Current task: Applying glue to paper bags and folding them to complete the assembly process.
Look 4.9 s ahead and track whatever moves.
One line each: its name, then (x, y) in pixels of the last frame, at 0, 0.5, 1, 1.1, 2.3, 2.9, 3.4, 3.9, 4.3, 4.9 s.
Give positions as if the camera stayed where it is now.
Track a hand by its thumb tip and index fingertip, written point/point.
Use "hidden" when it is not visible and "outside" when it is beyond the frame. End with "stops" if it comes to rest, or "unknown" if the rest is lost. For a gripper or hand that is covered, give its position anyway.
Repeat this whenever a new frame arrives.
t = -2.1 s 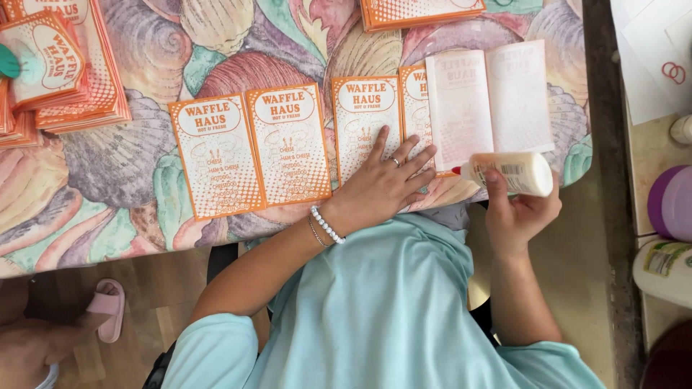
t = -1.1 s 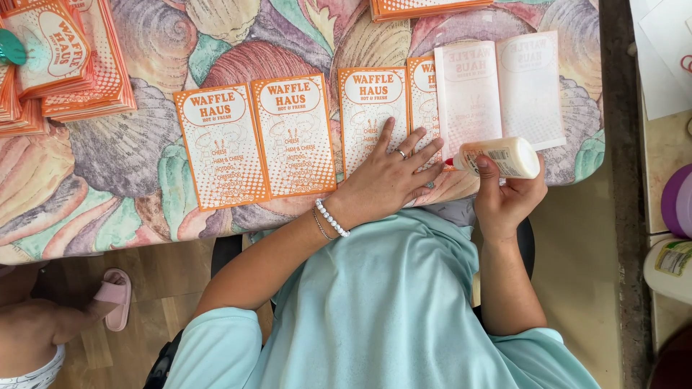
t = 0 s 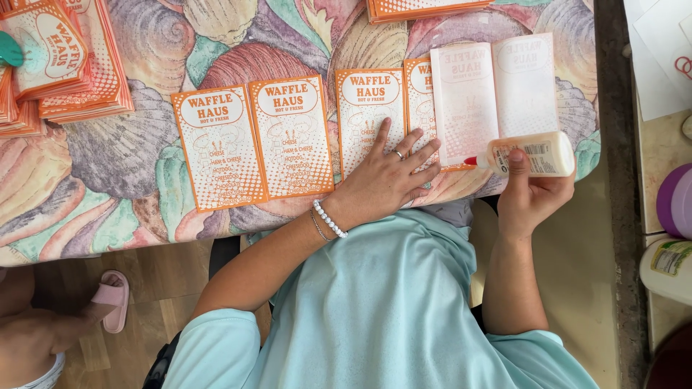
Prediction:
white glue bottle with red tip: (528, 156) (504, 165) (531, 167) (519, 163) (508, 162) (512, 155) (547, 151) (597, 146) (632, 142) (540, 145)
right hand: (519, 151)/(540, 149) (488, 160)/(514, 163) (517, 160)/(554, 160) (503, 156)/(532, 159) (497, 163)/(520, 157) (500, 149)/(522, 153) (538, 143)/(561, 142) (595, 137)/(619, 137) (633, 132)/(664, 129) (527, 140)/(548, 136)

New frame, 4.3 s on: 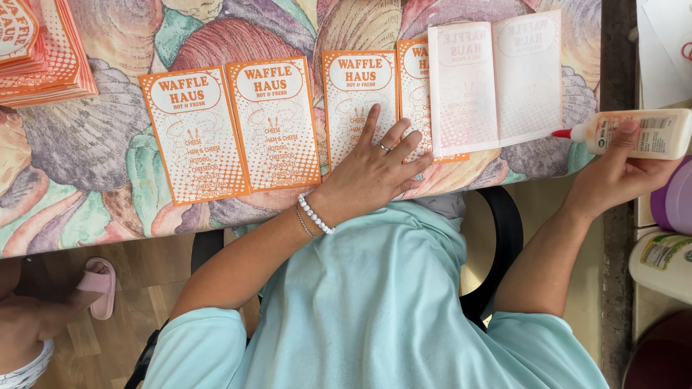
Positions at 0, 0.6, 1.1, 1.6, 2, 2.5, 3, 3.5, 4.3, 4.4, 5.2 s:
white glue bottle with red tip: (634, 134) (539, 136) (490, 121) (485, 81) (484, 39) outside (646, 84) (590, 150) (592, 144) stops
orange and white Waffle Haus paper bag: (495, 83) (495, 83) (495, 83) (495, 83) (495, 83) (495, 83) (495, 83) (487, 111) (484, 183) (439, 170) (442, 148)
left hand: (416, 185)/(428, 155) (415, 184)/(427, 154) (420, 184)/(426, 158) (412, 179)/(422, 152) (413, 183)/(424, 151) (417, 191)/(425, 153) (400, 94)/(400, 91) (476, 62)/(523, 6) (431, 108)/(491, 48) (418, 104)/(466, 51) (417, 142)/(414, 130)
right hand: (635, 124)/(668, 122) (526, 131)/(548, 128) (478, 120)/(499, 112) (475, 81)/(499, 73) (474, 37)/(494, 36) outside (644, 75)/(673, 68) (592, 142)/(612, 163) (514, 161)/(514, 83) (468, 160)/(466, 133) (506, 134)/(592, 56)

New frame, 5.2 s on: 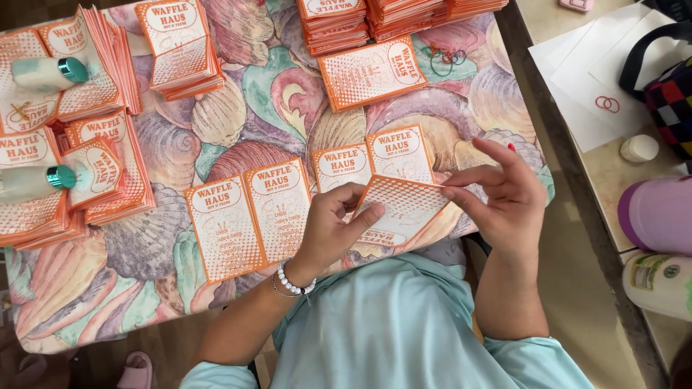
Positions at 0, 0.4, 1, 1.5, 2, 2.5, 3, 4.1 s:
orange and white Waffle Haus paper bag: (402, 211) (411, 206) (387, 218) (356, 208) (368, 205) (373, 204) (372, 204) (371, 192)
left hand: (381, 209)/(378, 201) (384, 194)/(384, 188) (379, 203)/(381, 204) (322, 197)/(321, 194) (348, 224)/(329, 169) (360, 198)/(358, 191) (345, 198)/(347, 194) (300, 199)/(300, 197)
right hand: (444, 193)/(479, 136) (423, 210)/(479, 135) (392, 206)/(399, 181) (513, 146)/(498, 148) (386, 185)/(400, 130) (389, 191)/(388, 190) (396, 184)/(398, 188) (429, 162)/(450, 130)

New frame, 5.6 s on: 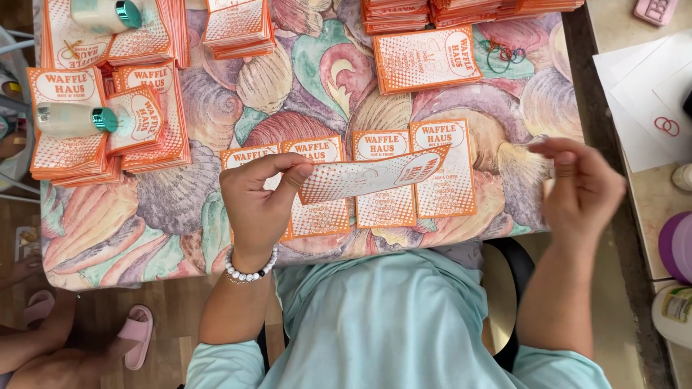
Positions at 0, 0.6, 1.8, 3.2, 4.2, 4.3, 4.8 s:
white glue bottle with red tip: (548, 192) (548, 192) hidden (586, 192) (470, 173) (473, 166) (529, 212)
orange and white Waffle Haus paper bag: (373, 176) (387, 194) (503, 137) stops
orange and white Waffle Haus paper bag: (443, 173) (443, 173) (443, 173) (452, 157) (412, 163) (414, 152) (414, 152)
left hand: (307, 160)/(306, 162) (320, 179)/(319, 184) (436, 215)/(437, 216) (427, 178)/(424, 176) (401, 227)/(383, 192) (398, 230)/(381, 190) (382, 243)/(382, 213)
right hand: (565, 147)/(547, 145) (467, 166)/(504, 121) (555, 134)/(596, 104) (582, 199)/(598, 190) (493, 168)/(471, 155) (498, 161)/(472, 153) (502, 196)/(522, 193)

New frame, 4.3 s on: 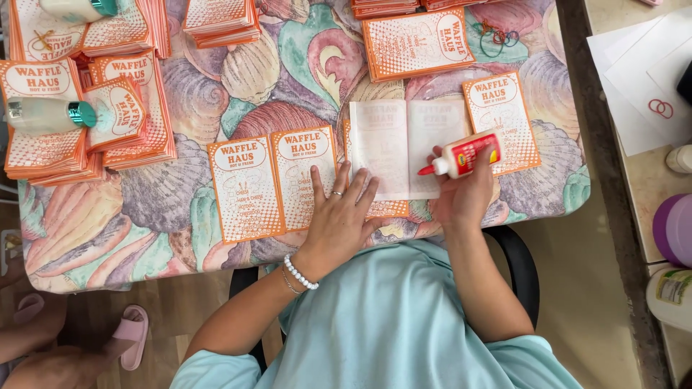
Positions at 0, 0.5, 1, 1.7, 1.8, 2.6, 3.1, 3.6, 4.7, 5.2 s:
white glue bottle with red tip: (469, 155) (528, 200) (423, 188) (467, 207) (433, 203) (411, 194) (424, 190) (470, 176) (532, 156) (568, 162)
left hand: (394, 222)/(376, 181) (378, 235)/(378, 205) (373, 232)/(374, 208) (368, 231)/(373, 210) (372, 234)/(374, 208) (372, 237)/(376, 207) (371, 237)/(375, 207) (370, 237)/(373, 208) (367, 237)/(372, 208) (364, 235)/(370, 207)
right hand: (495, 148)/(468, 141) (500, 184)/(520, 180) (406, 197)/(424, 176) (422, 202)/(439, 190) (406, 212)/(434, 190) (398, 205)/(418, 186) (408, 199)/(427, 184) (452, 181)/(474, 167) (518, 149)/(543, 146) (558, 153)/(593, 152)

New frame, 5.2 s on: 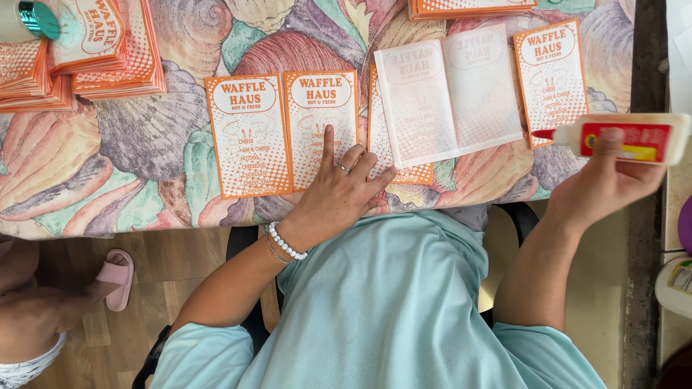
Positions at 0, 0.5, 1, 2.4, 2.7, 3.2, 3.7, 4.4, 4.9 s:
white glue bottle with red tip: (623, 138) (463, 132) (438, 127) (412, 18) outside (625, 91) (622, 165) (619, 161) outside
orange and white Waffle Haus paper bag: (449, 95) (449, 95) (449, 95) (449, 95) (449, 95) (449, 95) (442, 91) (474, 157) (508, 223)
left hand: (382, 200)/(393, 170) (387, 203)/(393, 169) (387, 203)/(392, 169) (379, 197)/(389, 168) (376, 191)/(388, 167) (393, 119)/(397, 127) (437, 75)/(459, 22) (459, 112)/(468, 114) (539, 166)/(540, 171)
right hand: (613, 128)/(655, 129) (449, 140)/(469, 120) (426, 136)/(445, 115) (397, 23)/(422, 16) outside (615, 91)/(633, 75) (621, 161)/(642, 180) (625, 162)/(642, 165) (554, 193)/(536, 146)

